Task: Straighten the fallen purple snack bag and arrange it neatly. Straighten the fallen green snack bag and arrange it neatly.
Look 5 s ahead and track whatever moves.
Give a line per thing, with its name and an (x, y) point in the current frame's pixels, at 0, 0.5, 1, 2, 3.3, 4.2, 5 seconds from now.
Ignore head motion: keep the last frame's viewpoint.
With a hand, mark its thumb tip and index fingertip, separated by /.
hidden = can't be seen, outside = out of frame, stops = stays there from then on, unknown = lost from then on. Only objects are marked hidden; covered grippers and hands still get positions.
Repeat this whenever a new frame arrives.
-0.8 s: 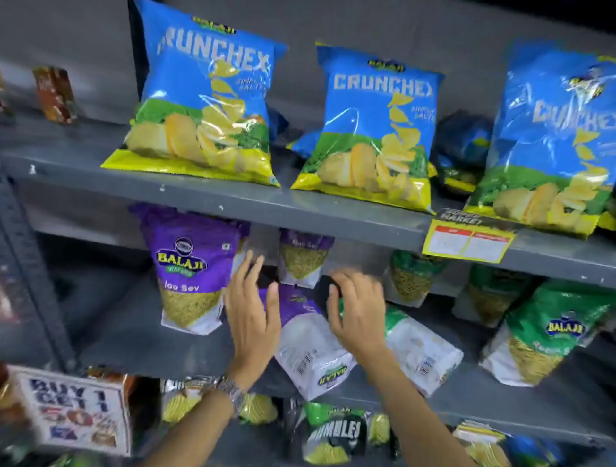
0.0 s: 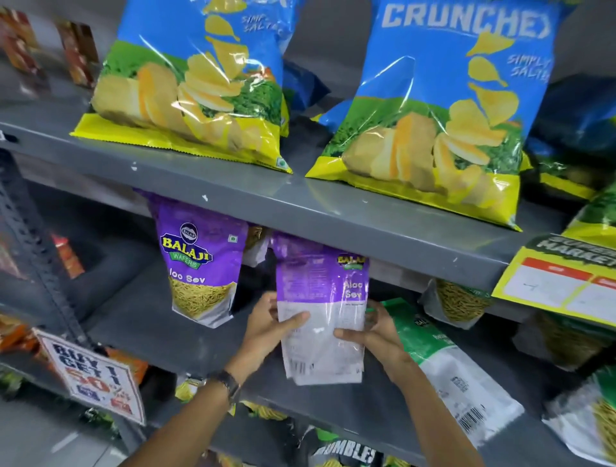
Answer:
purple Aloo Sev snack bag: (322, 308) (330, 293) (335, 298) (319, 294) stops
green Ratlami Sev snack bag: (448, 371) (448, 371) (448, 371) (448, 371) (477, 348) (520, 370) (506, 357)
left hand: (308, 319)/(290, 303) (308, 307)/(288, 279) (361, 371)/(310, 311) (299, 325)/(286, 292) (466, 350)/(450, 320) (534, 409)/(480, 354) (492, 379)/(446, 335)
right hand: (333, 340)/(356, 307) (346, 303)/(366, 279) (329, 311)/(353, 286) (335, 310)/(352, 291) (495, 389)/(507, 360) (554, 396)/(552, 380) (528, 379)/(547, 363)

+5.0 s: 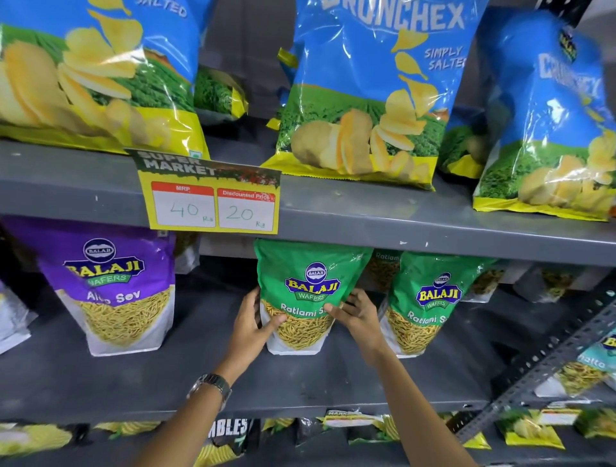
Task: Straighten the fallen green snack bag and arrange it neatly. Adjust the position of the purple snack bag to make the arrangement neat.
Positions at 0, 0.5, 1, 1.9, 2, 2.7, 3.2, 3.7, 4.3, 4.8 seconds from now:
purple Aloo Sev snack bag: (108, 286) (108, 286) (108, 286) (108, 286) (108, 286) (108, 286) (108, 286) (116, 279) (99, 309) (84, 309)
green Ratlami Sev snack bag: (306, 294) (306, 295) (306, 295) (306, 295) (309, 294) (325, 325) (331, 325) stops
green Ratlami Sev snack bag: (430, 303) (430, 303) (438, 316) (455, 336) stops
left hand: (291, 316)/(267, 290) (398, 325)/(378, 300) (413, 323)/(403, 311) (284, 310)/(249, 303) (278, 300)/(270, 297) (282, 348)/(279, 342) (177, 332)/(172, 323) (73, 288)/(86, 294) (41, 322)/(63, 321) (19, 328)/(21, 316)
right hand: (325, 307)/(339, 290) (465, 300)/(485, 302) (469, 318)/(459, 317) (347, 315)/(358, 300) (344, 301)/(343, 293) (365, 340)/(356, 346) (246, 387)/(249, 381) (160, 282)/(150, 288) (137, 328)/(128, 336) (113, 344)/(152, 336)

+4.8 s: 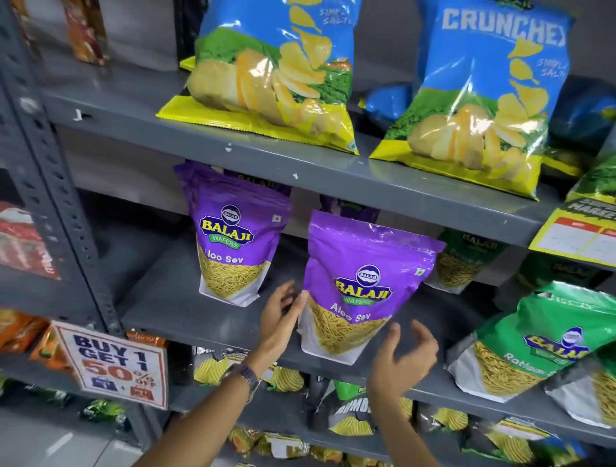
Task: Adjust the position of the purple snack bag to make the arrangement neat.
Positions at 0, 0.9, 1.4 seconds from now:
purple Aloo Sev snack bag: (234, 236) (233, 246) (226, 261)
left hand: (304, 293)/(300, 284) (196, 265)/(197, 268) (186, 285)/(186, 285)
right hand: (394, 322)/(405, 320) (245, 279)/(251, 261) (238, 293)/(246, 275)

